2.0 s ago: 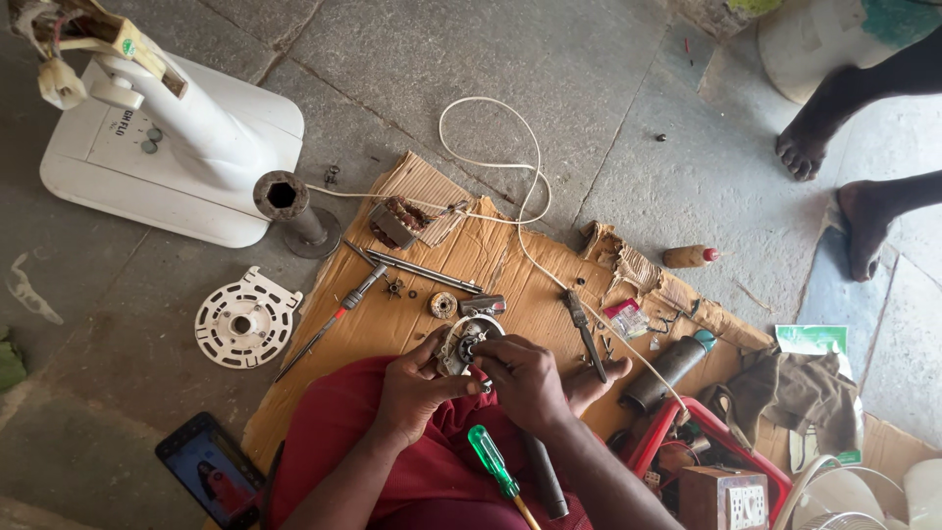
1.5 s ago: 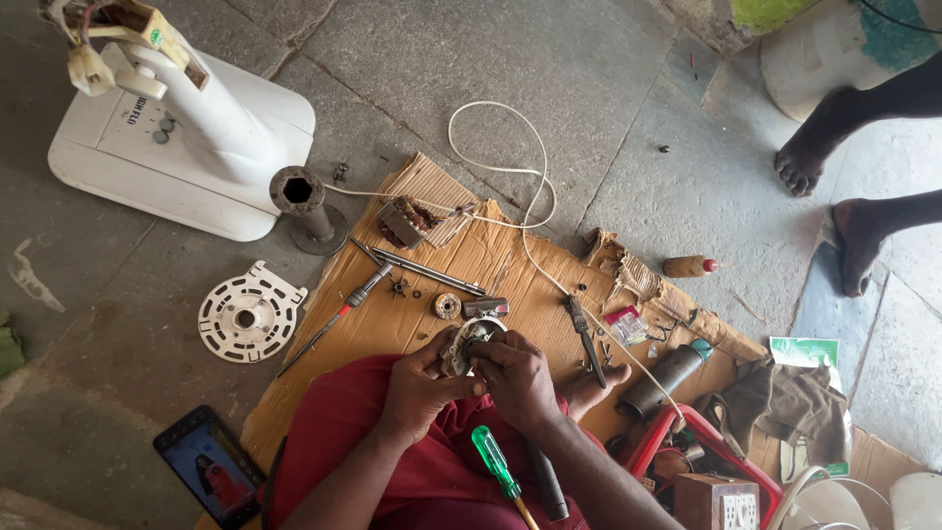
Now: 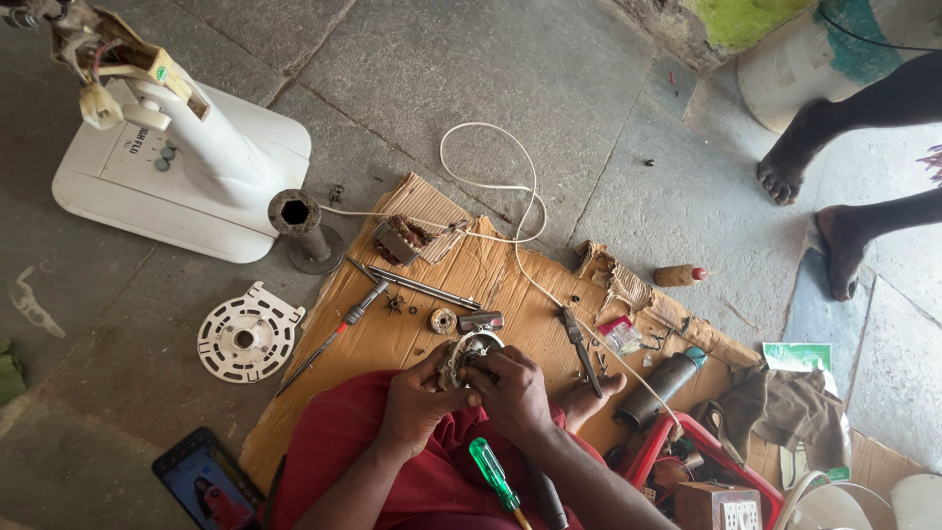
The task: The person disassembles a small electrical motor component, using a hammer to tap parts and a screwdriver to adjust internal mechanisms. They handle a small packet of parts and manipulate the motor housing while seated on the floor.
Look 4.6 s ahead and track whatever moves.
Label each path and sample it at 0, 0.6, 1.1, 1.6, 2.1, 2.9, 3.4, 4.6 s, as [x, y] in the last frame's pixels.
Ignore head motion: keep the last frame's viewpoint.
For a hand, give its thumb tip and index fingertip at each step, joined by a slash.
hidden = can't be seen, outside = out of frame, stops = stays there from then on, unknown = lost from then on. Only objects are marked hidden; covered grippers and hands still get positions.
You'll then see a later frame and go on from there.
round metal motor housing: [469, 361] [468, 361] [459, 352] [379, 347] [435, 351] [475, 369] [473, 368] [463, 359]
left hand: [474, 398]/[465, 345] [474, 400]/[465, 345] [455, 391]/[438, 328] [372, 397]/[358, 322] [432, 390]/[424, 333] [476, 407]/[461, 351] [476, 405]/[467, 352] [463, 384]/[452, 338]
right hand: [469, 375]/[472, 369] [473, 378]/[477, 362] [519, 331]/[514, 328] [419, 364]/[432, 364] [488, 356]/[485, 352] [492, 380]/[488, 367] [486, 380]/[487, 369] [483, 489]/[490, 465]

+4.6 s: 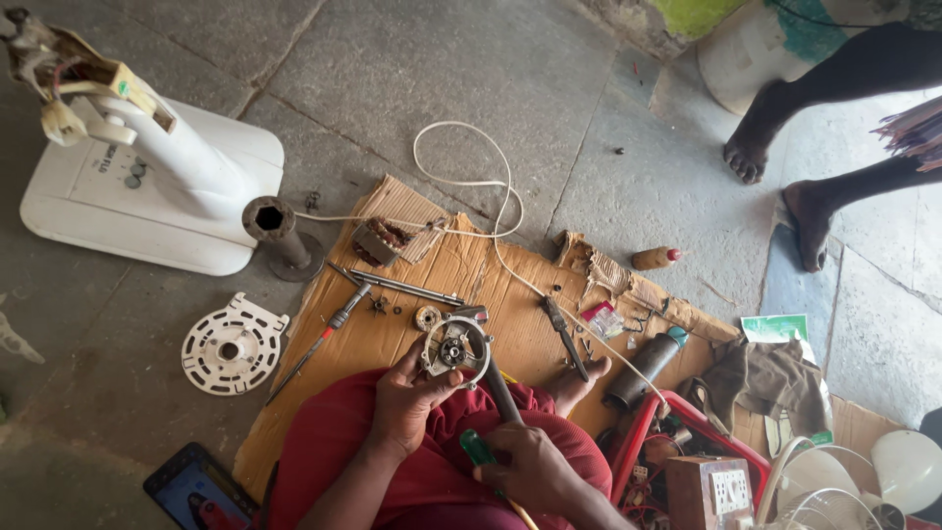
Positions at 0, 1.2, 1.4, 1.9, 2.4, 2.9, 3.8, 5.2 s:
green-handled screwdriver: [492, 468] [575, 320] [561, 312] [552, 306] [549, 304] [543, 306] [562, 315] [559, 308]
left hand: [456, 376]/[443, 332] [436, 356]/[442, 346] stops
right hand: [482, 479]/[488, 456] [517, 344]/[504, 330] [506, 342]/[491, 329] [499, 337]/[485, 324] [496, 336]/[484, 325] [495, 336]/[482, 324] [496, 327]/[511, 315] [509, 341]/[502, 313]

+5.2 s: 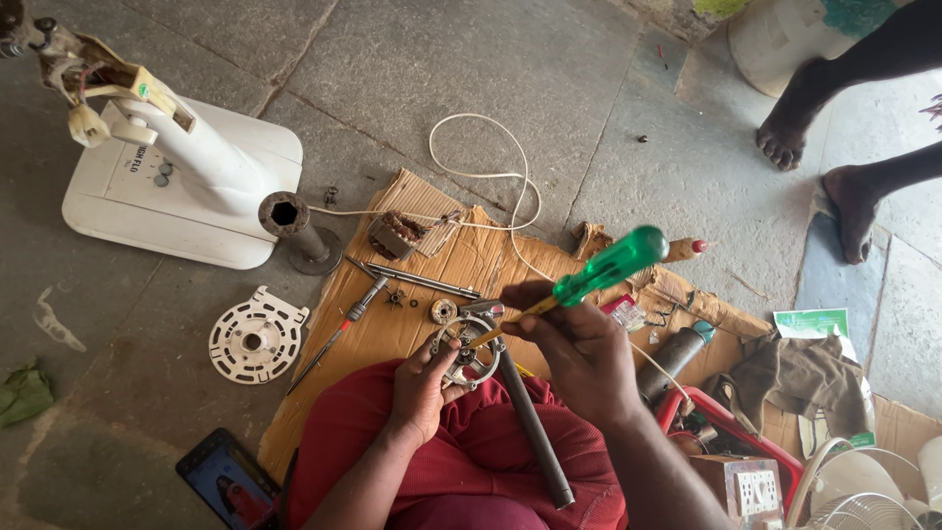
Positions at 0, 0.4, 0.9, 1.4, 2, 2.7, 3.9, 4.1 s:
green-handled screwdriver: [571, 289] [564, 293] [579, 286] [569, 298] [573, 329] [569, 335] [581, 350] [587, 348]
left hand: [453, 343]/[460, 336] [452, 344]/[457, 335] [452, 345]/[459, 335] [453, 353]/[457, 338] [458, 367]/[460, 331] stops
right hand: [524, 325]/[517, 298] [517, 330]/[506, 309] [551, 330]/[598, 247] [614, 310]/[651, 243] [617, 338]/[648, 281] [611, 353]/[632, 295] [606, 378]/[643, 331] [609, 360]/[652, 320]

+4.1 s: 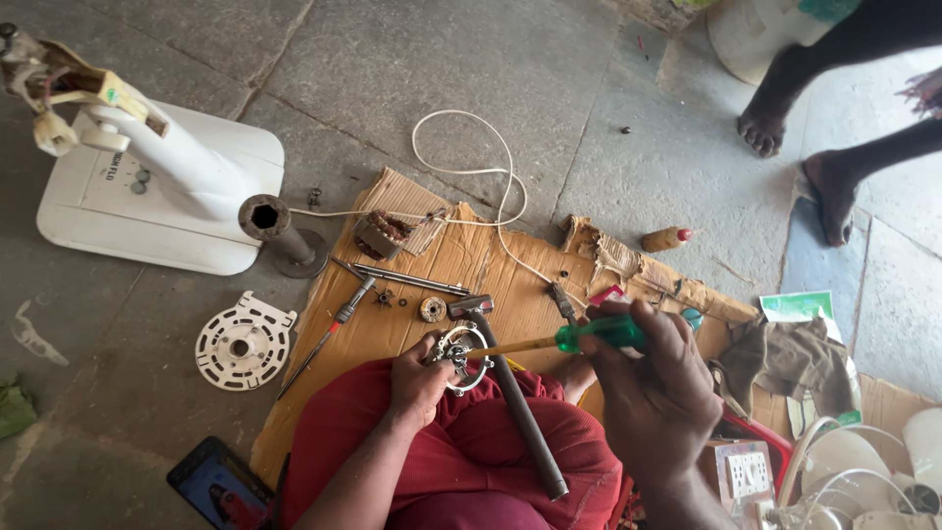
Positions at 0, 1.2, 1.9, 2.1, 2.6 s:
green-handled screwdriver: [567, 339] [594, 348] [606, 350] [606, 356] [613, 333]
right hand: [589, 350]/[629, 309] [625, 351]/[668, 306] [634, 375]/[676, 334] [636, 377]/[685, 337] [639, 335]/[691, 292]

